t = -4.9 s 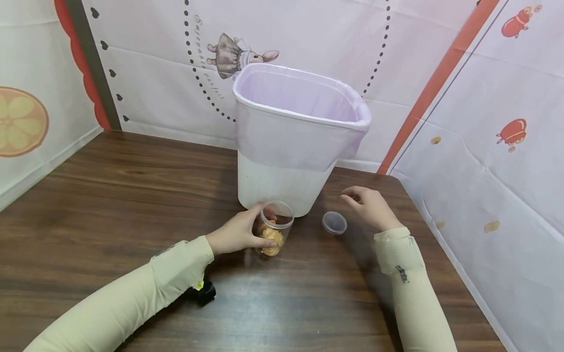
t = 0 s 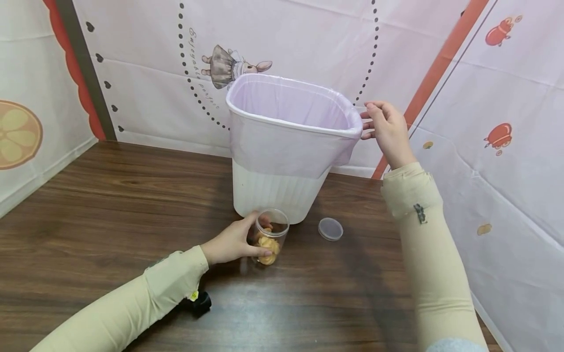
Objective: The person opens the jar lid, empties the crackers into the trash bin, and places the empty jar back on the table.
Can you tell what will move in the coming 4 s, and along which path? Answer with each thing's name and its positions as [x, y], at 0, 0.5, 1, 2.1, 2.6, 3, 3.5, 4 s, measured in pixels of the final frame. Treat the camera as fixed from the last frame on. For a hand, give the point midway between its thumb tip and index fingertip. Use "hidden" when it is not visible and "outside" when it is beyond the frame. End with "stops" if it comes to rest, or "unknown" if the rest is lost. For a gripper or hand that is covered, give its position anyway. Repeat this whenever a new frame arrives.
right hand: [363, 103] [362, 95] [361, 92] [343, 101] stops

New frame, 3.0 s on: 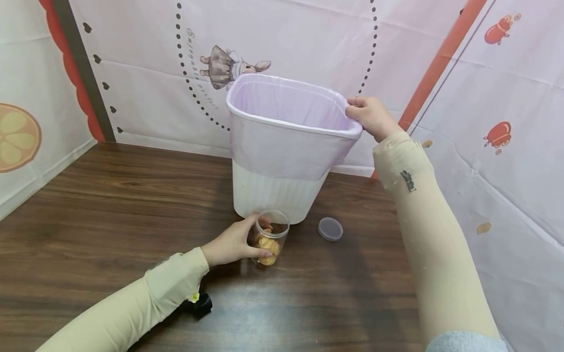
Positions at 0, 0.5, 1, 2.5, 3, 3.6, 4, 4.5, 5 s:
clear plastic jar: [271, 239] [271, 237] [271, 236] [272, 235] [267, 227] [259, 216] [255, 209] [251, 205] [246, 199]
bunch of round golden crackers: [269, 249] [269, 248] [269, 248] [267, 248] [264, 240] [258, 229] [256, 225] [252, 220] [248, 213]
left hand: [268, 239] [268, 238] [268, 237] [270, 236] [266, 228] [257, 214] [253, 207] [250, 202] [245, 194]

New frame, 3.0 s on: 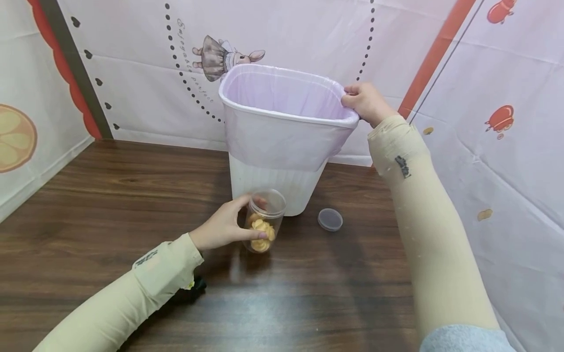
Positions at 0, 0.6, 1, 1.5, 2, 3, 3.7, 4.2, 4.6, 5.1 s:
clear plastic jar: [264, 221] [255, 210] [251, 203] [247, 200] [242, 193] [230, 181] [221, 172] [215, 168] [209, 161] [202, 157]
bunch of round golden crackers: [261, 234] [255, 223] [252, 219] [249, 214] [244, 207] [233, 195] [222, 187] [218, 182] [212, 176] [206, 172]
left hand: [263, 222] [254, 208] [249, 202] [246, 196] [240, 188] [228, 174] [219, 167] [214, 163] [206, 157] [199, 153]

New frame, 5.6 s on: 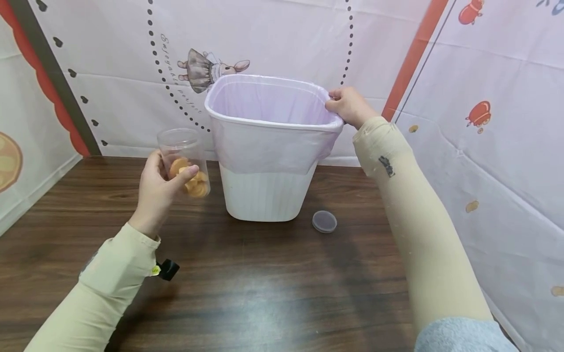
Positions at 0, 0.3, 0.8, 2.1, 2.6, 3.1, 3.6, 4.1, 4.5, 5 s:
clear plastic jar: [184, 162] [181, 158] [180, 154] [178, 136] [180, 118] [184, 106] [185, 97] [188, 87] [194, 77] [197, 74]
bunch of round golden crackers: [189, 178] [187, 174] [185, 170] [180, 153] [179, 133] [177, 122] [175, 111] [176, 102] [182, 87] [183, 84]
left hand: [183, 159] [180, 154] [178, 149] [175, 128] [178, 110] [180, 98] [181, 90] [183, 84] [192, 79] [194, 77]

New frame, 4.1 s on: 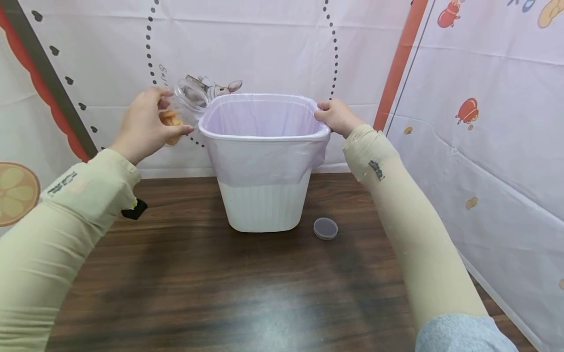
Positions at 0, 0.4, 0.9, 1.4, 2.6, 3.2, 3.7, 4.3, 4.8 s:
clear plastic jar: [182, 110] [187, 100] [189, 97] [189, 96] [197, 97] [200, 97] [201, 97] stops
bunch of round golden crackers: [172, 123] [176, 110] [177, 107] [179, 106] [197, 107] [201, 108] [203, 108] [208, 110] [210, 112]
left hand: [177, 107] [185, 102] [187, 100] [188, 100] [194, 99] [197, 97] stops

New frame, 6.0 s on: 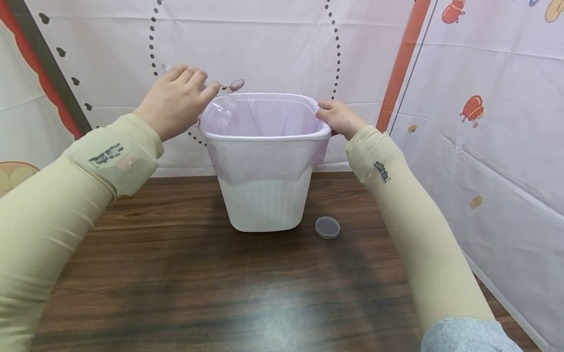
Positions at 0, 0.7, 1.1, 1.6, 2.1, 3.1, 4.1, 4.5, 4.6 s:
clear plastic jar: [203, 103] [197, 96] [190, 97] [187, 100] [186, 103] [182, 115] [178, 134] [178, 144] [178, 147]
left hand: [202, 93] [193, 98] [188, 100] [183, 100] [181, 103] [177, 109] [175, 132] [175, 142] [176, 145]
right hand: [313, 108] [313, 107] [313, 107] [313, 106] [315, 106] [319, 105] [325, 120] [327, 124] [327, 124]

